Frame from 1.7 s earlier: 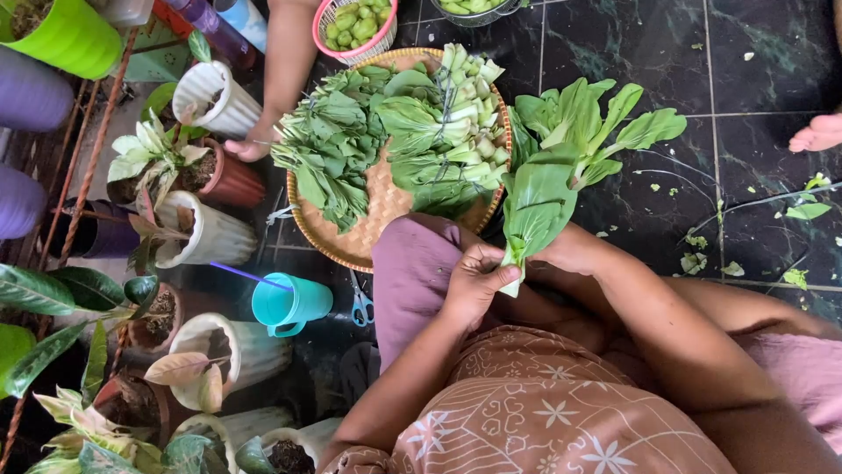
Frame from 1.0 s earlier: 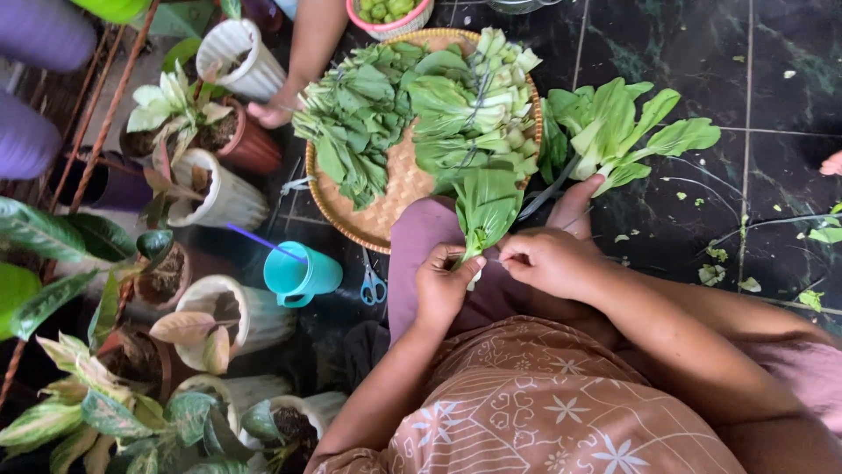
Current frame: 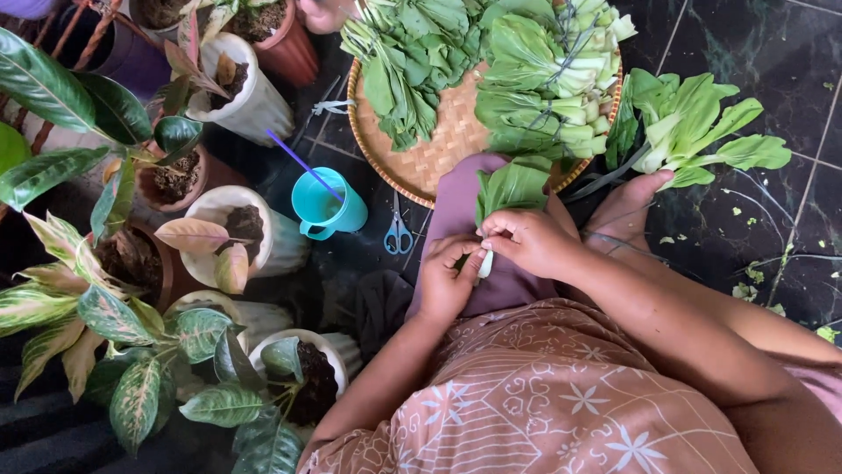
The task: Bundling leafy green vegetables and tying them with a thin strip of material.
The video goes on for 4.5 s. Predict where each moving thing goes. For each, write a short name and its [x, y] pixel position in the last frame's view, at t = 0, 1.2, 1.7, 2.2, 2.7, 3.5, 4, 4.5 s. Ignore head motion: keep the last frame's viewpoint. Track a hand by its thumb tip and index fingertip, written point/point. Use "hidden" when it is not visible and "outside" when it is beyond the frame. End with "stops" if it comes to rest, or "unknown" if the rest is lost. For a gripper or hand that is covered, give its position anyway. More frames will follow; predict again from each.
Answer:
thin gray tying strip: hidden hidden hidden [496, 243] [469, 291] [464, 249] [461, 246] [440, 255]
left hand: [481, 251]/[483, 248] [506, 258]/[509, 256] [499, 250]/[500, 250] [498, 247]/[503, 246] [505, 258]/[509, 262] [487, 252]/[491, 251] stops
right hand: [483, 243]/[482, 232] [516, 254]/[511, 230] [512, 260]/[510, 244] [506, 259]/[513, 266] [508, 256]/[513, 257] [501, 251]/[503, 251] [507, 252]/[509, 256] [514, 256]/[514, 252]

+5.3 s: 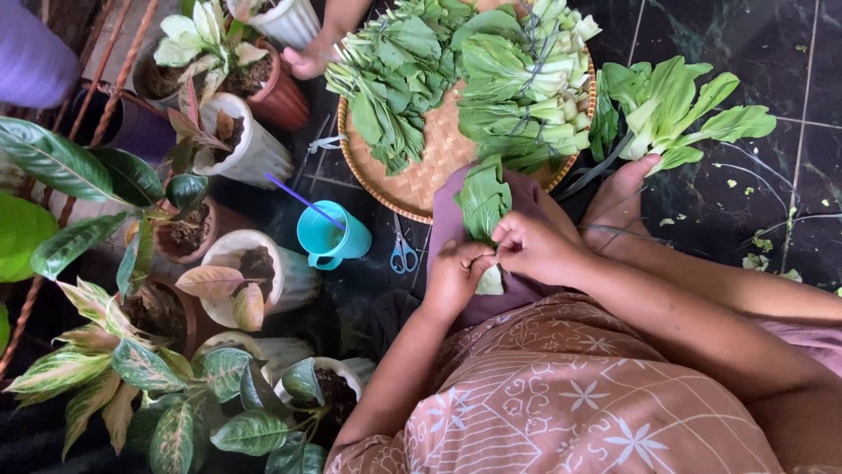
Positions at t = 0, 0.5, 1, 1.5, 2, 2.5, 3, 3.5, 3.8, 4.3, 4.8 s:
bok choy bunch: [484, 211] [484, 213] [485, 211] [483, 211] [482, 211] [485, 213] [489, 215] [481, 99] [497, 99] [490, 98] [490, 98]
thin gray tying strip: hidden hidden hidden hidden [484, 259] [484, 258] [500, 251] [519, 99] hidden hidden hidden
left hand: [498, 258]/[495, 252] [484, 251]/[488, 251] [482, 248]/[487, 251] [465, 241]/[464, 230] [484, 261]/[468, 236] [462, 266]/[453, 240] [515, 258]/[503, 254] [533, 94]/[531, 116] [558, 77]/[540, 106] [608, 177]/[595, 177] [602, 174]/[588, 174]
right hand: [500, 259]/[494, 236] [497, 256]/[500, 254] [495, 268]/[500, 267] [494, 256]/[496, 258] [489, 262]/[490, 263] [505, 251]/[505, 255] [553, 241]/[547, 227] [665, 202]/[662, 188] [678, 194]/[680, 180] [733, 199]/[747, 202] [758, 186]/[752, 187]

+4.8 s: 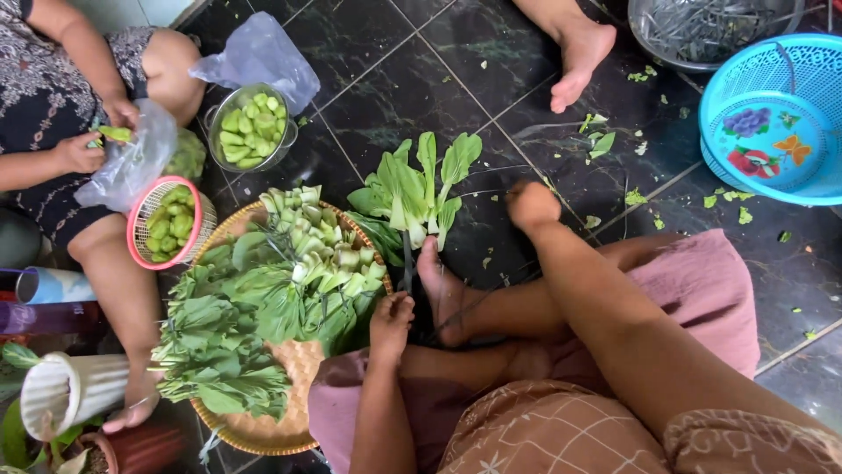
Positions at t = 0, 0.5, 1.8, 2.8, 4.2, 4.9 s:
bok choy bunch: [428, 184] [428, 184] [428, 184] [405, 177] [412, 171] [399, 154]
thin gray tying strip: hidden hidden [356, 345] hidden [402, 388] [402, 388]
left hand: [408, 297]/[405, 296] [408, 291]/[404, 282] [411, 402]/[401, 415] [363, 433]/[340, 415] [345, 424]/[342, 413] [348, 417]/[346, 408]
right hand: [511, 196]/[511, 196] [470, 222]/[460, 225] [382, 364]/[376, 361] [369, 228]/[395, 230] [408, 215]/[419, 204] [404, 187]/[412, 173]

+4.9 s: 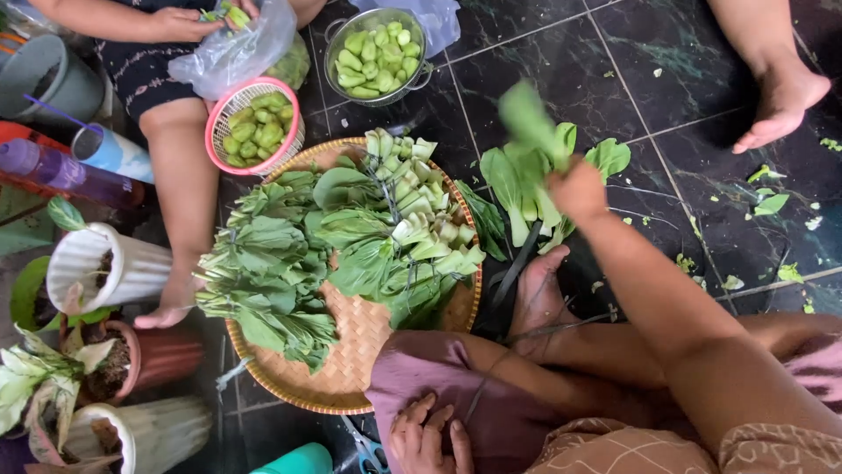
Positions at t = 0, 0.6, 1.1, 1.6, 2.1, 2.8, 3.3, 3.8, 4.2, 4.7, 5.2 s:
bok choy bunch: [539, 138] [564, 165] [612, 127] [588, 159] [600, 167] outside outside outside outside outside outside
thin gray tying strip: [482, 388] [482, 388] [482, 388] [482, 388] [482, 388] [482, 388] [482, 388] [431, 457] [430, 455] [464, 422] [483, 377]
left hand: [454, 419]/[450, 408] [455, 417]/[452, 405] [454, 415]/[452, 404] [456, 419]/[454, 409] [476, 435]/[451, 404] [491, 441]/[513, 455] outside/[481, 464] outside outside outside/[478, 473] [482, 465]/[466, 452]
right hand: [556, 179]/[565, 166] [558, 200]/[583, 195] [591, 163]/[596, 169] [566, 194]/[570, 206] [575, 210]/[580, 198] outside/[498, 459] outside/[470, 473] outside/[470, 443] outside/[473, 443] outside/[481, 457] [475, 444]/[467, 428]

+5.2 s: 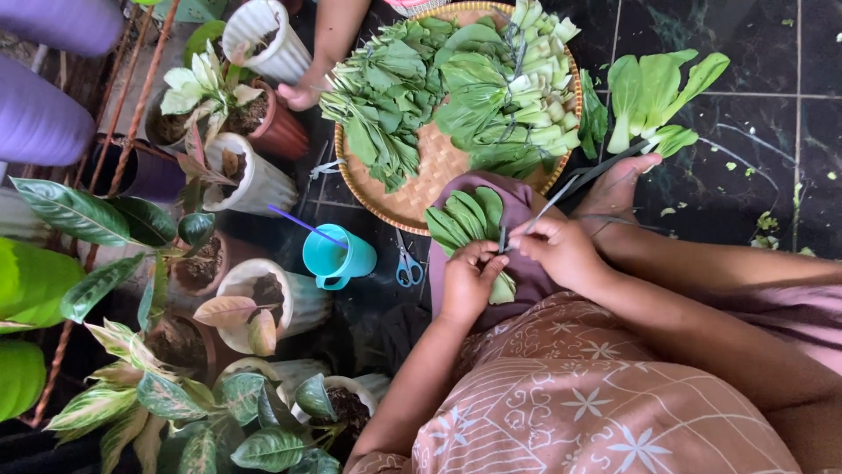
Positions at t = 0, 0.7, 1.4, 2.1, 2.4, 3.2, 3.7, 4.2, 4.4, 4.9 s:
thin gray tying strip: [529, 226] [491, 249] [486, 260] [493, 256] [496, 261] [495, 260] hidden hidden hidden [494, 259]
left hand: [509, 259]/[499, 249] [489, 249]/[491, 248] [487, 258]/[494, 259] [473, 260]/[479, 263] [485, 261]/[491, 266] [494, 256]/[496, 266] [488, 266]/[483, 237] [493, 266]/[468, 238] [491, 266]/[468, 233] [474, 271]/[469, 247]
right hand: [512, 238]/[510, 227] [502, 266]/[499, 267] [498, 257]/[495, 256] [523, 247]/[526, 248] [525, 243]/[528, 245] [498, 257]/[500, 253] [496, 266]/[498, 256] [500, 262]/[506, 266] [503, 263]/[500, 267] [518, 256]/[516, 255]

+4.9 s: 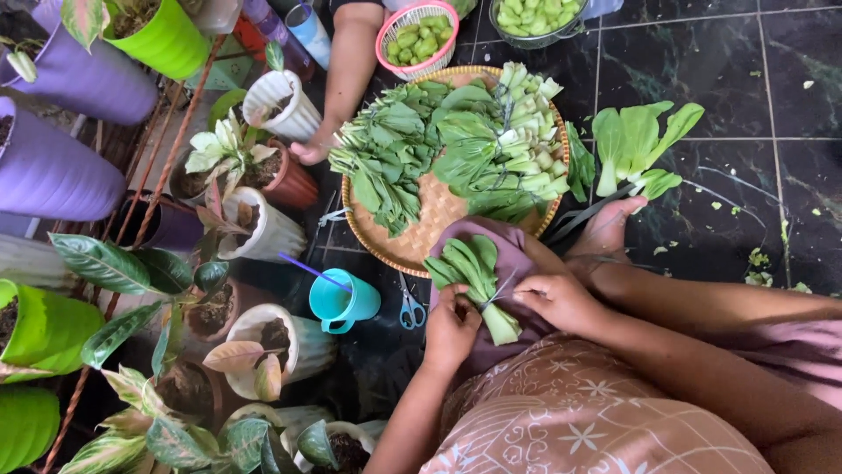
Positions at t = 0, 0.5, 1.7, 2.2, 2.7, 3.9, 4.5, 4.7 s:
bok choy bunch: [474, 278] [460, 196] [469, 161] stops
thin gray tying strip: [491, 299] [499, 205] hidden hidden hidden hidden hidden hidden
left hand: [470, 311]/[464, 288] [471, 280]/[462, 266] unknown
right hand: [510, 296]/[508, 295] [516, 217]/[509, 207] outside [743, 208]/[742, 216] [829, 212]/[817, 213] [830, 271]/outside [834, 237]/[831, 228] [838, 238]/outside

